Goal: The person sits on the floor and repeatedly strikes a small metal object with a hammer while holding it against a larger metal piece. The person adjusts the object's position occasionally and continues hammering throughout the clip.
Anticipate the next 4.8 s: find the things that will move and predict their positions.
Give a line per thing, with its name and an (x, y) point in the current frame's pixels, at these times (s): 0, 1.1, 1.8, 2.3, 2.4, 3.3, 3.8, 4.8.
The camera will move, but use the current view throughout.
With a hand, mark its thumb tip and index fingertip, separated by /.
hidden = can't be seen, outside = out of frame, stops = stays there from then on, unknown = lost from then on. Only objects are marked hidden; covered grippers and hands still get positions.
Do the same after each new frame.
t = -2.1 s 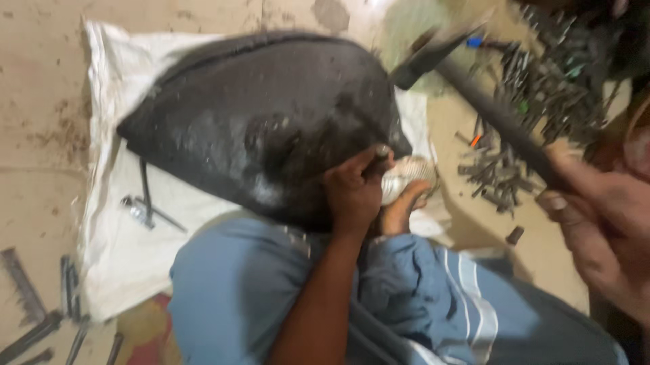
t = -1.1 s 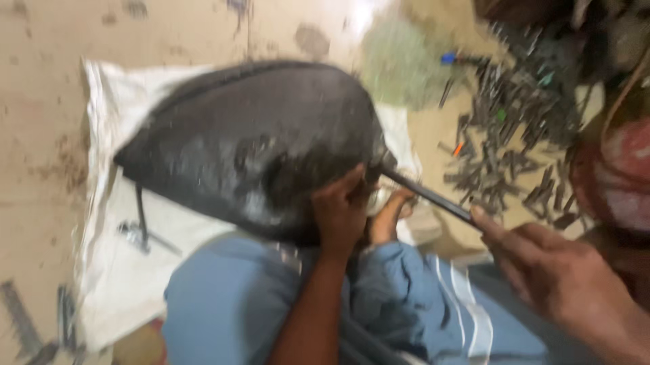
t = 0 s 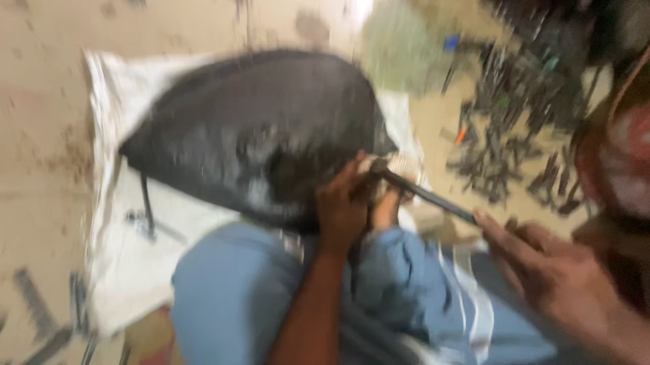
hammer: (437, 200) (444, 213) (439, 156) (408, 132) (426, 111) (436, 128) (448, 166) (440, 192)
ribbed silver metal ornament: (394, 172) (394, 172) (386, 174) (379, 171) (391, 167) stops
flat steel chisel: (368, 178) (362, 184) (336, 177) (336, 164) (343, 156) (360, 159) (365, 161) (364, 170)
left hand: (370, 174)/(367, 155) (374, 180)/(375, 167) (353, 172)/(350, 164) (350, 160)/(342, 155) (357, 151)/(349, 146) (372, 156)/(368, 145) (373, 158)/(369, 149) (373, 166)/(370, 150)
right hand: (504, 266)/(488, 220) (500, 265)/(489, 230) (425, 170)/(426, 165) (398, 156)/(402, 151) (423, 151)/(428, 140) (512, 198)/(480, 145) (506, 225)/(487, 186) (514, 262)/(492, 211)

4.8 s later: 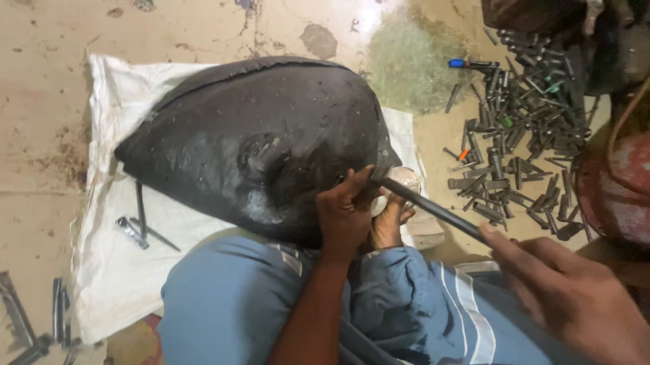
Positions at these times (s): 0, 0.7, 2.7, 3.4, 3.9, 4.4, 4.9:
hammer: (442, 213) (444, 236) hidden (419, 253) (421, 248) (422, 244) (424, 241)
flat steel chisel: (366, 187) (360, 201) (310, 172) stops
thick steel punch: hidden hidden hidden hidden outside outside (141, 250)
left hand: (376, 184)/(373, 167) (369, 196)/(379, 182) (163, 337)/(129, 312) unknown
right hand: (514, 288)/(493, 235) (504, 297)/(490, 256) unknown

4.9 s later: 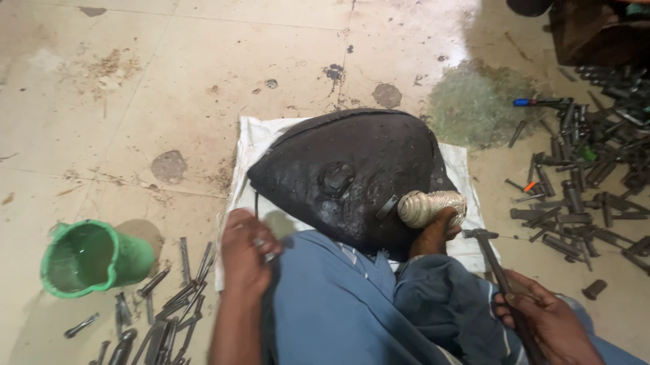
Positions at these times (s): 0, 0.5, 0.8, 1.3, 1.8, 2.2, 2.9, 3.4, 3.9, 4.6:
hammer: (505, 287) (509, 279) (559, 243) (504, 158) (566, 103) (501, 173) (506, 200) (641, 203) (538, 224) outside
thick steel punch: (264, 249) (378, 174) (408, 179) (415, 178) (420, 181) (424, 183) (429, 188) (431, 193) (432, 196) (435, 206)
left hand: (258, 219)/(255, 216) (393, 172)/(387, 165) (422, 180)/(418, 176) (424, 187)/(422, 178) (424, 186)/(427, 181) (431, 186)/(432, 184) (436, 193)/(436, 185) (431, 196)/(436, 187) (436, 203)/(439, 193) (442, 213)/(443, 200)
right hand: (509, 293)/(503, 276) (509, 297)/(504, 283) (549, 274)/(562, 255) (545, 215)/(546, 175) (548, 209)/(549, 159) (566, 236)/(557, 191) (592, 286)/(576, 242) (588, 279)/(590, 238) (578, 287)/(581, 253) (585, 332)/(592, 302)

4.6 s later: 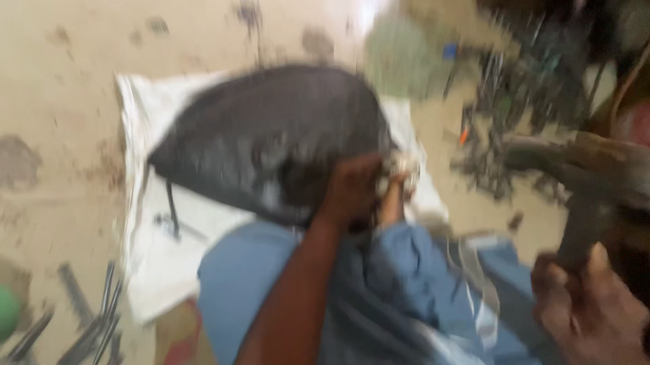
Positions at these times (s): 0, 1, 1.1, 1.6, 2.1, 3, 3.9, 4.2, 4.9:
hammer: (581, 225) (461, 221) (504, 245) (522, 153) (467, 94) (447, 185) (455, 212) (469, 162) (396, 130)
ribbed silver metal ornament: (398, 172) (398, 172) (398, 172) (398, 172) (398, 172) (398, 172) (398, 172) (398, 172) (372, 161)
thick steel punch: (382, 168) hidden hidden (325, 120) (358, 137) (371, 149) (346, 145) (338, 144) (344, 147)
left hand: (390, 176)/(390, 161) (385, 183)/(392, 175) (389, 169)/(394, 159) (337, 129)/(337, 121) (359, 145)/(362, 134) (371, 163)/(376, 145) (377, 165)/(375, 161) (345, 145)/(344, 138) (341, 158)/(343, 138)
right hand: (516, 266)/(521, 239) (490, 264)/(488, 239) (489, 262)/(483, 234) (514, 198)/(523, 168) (489, 165)/(493, 115) (496, 250)/(487, 216) (476, 243)/(480, 218) (445, 185)/(449, 169) (385, 146)/(391, 150)

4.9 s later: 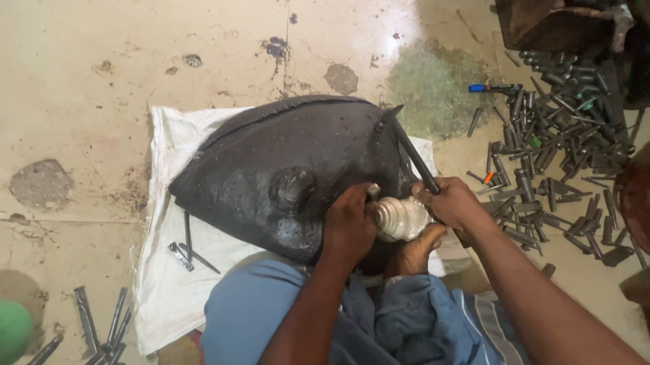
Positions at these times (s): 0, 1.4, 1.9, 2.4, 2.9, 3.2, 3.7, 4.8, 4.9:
hammer: (427, 177) (478, 199) (574, 192) (502, 215) (468, 245) (476, 254) (580, 318) (477, 218) (452, 206)
thick steel punch: (371, 195) (393, 189) (391, 195) (396, 197) (397, 202) (401, 207) (404, 217) (357, 200) (354, 203)
left hand: (367, 206)/(370, 185) (392, 199)/(396, 184) (393, 200)/(397, 188) (391, 206)/(399, 194) (405, 215)/(401, 204) (405, 218)/(411, 204) (407, 233)/(407, 218) (361, 200)/(360, 193) (361, 202)/(360, 193)
right hand: (414, 194)/(420, 198) (567, 249)/(556, 222) (558, 287)/(549, 250) (551, 298)/(544, 251) (525, 322)/(518, 274) (526, 332)/(521, 288) (540, 337)/(542, 307) (460, 240)/(457, 224) (445, 224)/(440, 206)

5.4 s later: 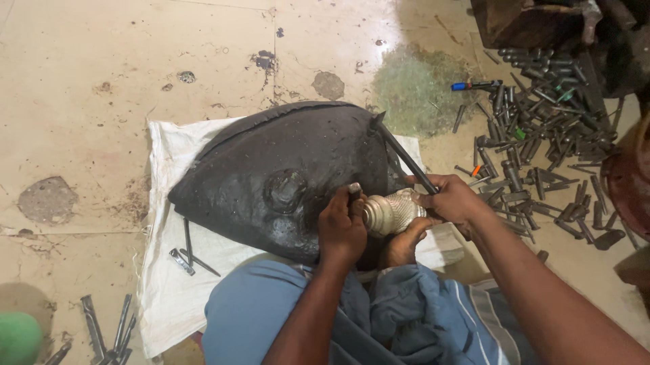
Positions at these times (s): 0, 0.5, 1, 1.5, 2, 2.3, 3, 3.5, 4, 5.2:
hammer: (418, 174) (409, 167) (471, 157) (550, 120) (451, 203) (459, 219) (481, 227) (469, 256) (583, 297) (466, 193)
thick steel punch: (353, 196) (350, 198) (354, 182) (365, 188) (375, 193) (373, 190) (386, 201) hidden hidden (353, 202)
left hand: (360, 198)/(359, 192) (358, 205)/(349, 205) (368, 194)/(364, 178) (375, 198)/(376, 185) (378, 199)/(382, 190) (381, 200)/(378, 188) (385, 209)/(392, 197) (388, 212)/(394, 201) (391, 221)/(398, 204) (361, 204)/(356, 192)
right hand: (408, 196)/(402, 181) (401, 188)/(405, 192) (474, 188)/(473, 185) (548, 210)/(548, 155) (505, 266)/(488, 216) (514, 280)/(494, 255) (523, 306)/(505, 258) (530, 323)/(518, 291) (522, 318)/(514, 284) (448, 212)/(440, 205)

